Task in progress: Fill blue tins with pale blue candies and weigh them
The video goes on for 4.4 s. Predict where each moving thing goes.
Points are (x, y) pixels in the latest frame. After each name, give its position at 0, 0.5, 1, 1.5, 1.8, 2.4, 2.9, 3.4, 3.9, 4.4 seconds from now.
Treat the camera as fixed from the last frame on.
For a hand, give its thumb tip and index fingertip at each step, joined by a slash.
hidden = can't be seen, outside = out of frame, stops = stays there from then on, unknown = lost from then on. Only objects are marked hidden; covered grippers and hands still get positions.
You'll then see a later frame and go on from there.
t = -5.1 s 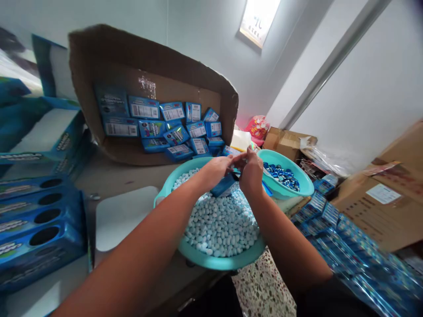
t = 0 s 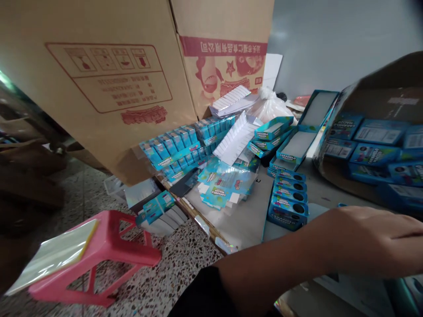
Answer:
blue candy tin: hidden hidden hidden (388, 230) (388, 230) outside outside outside outside outside

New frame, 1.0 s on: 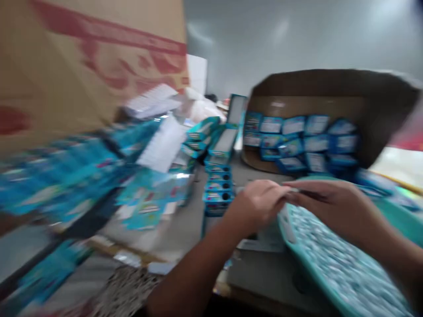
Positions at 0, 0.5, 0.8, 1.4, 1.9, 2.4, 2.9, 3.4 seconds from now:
blue candy tin: hidden (272, 194) (272, 194) (289, 179) (324, 158) (340, 156) (333, 161) (287, 179)
left hand: (292, 202)/(293, 192) (277, 189)/(276, 178) (266, 184)/(263, 173) (286, 185)/(284, 171) (336, 179)/(351, 178) (345, 182)/(364, 180) (336, 182)/(356, 178) (278, 182)/(271, 168)

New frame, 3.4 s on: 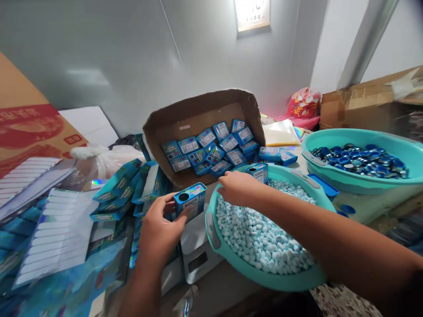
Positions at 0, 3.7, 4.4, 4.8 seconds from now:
blue candy tin: (190, 201) (187, 225) (187, 225) (187, 213)
left hand: (188, 206)/(180, 195) (125, 219)/(138, 219) (149, 216)/(154, 212) (184, 222)/(181, 212)

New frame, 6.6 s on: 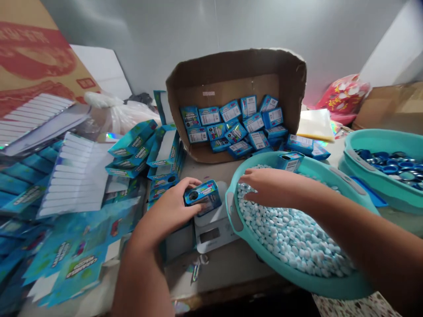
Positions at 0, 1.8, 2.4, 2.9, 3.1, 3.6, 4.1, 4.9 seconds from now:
blue candy tin: (203, 198) (203, 232) (168, 245) (164, 251) (165, 252) (171, 238) (174, 231) (175, 231)
left hand: (207, 204)/(203, 185) (176, 245)/(213, 240) (143, 264)/(155, 263) (149, 277)/(161, 252) (156, 254)/(142, 260) (168, 230)/(154, 238) (164, 240)/(171, 229) (183, 235)/(187, 224)
right hand: (248, 194)/(244, 190) (259, 192)/(255, 194) unknown

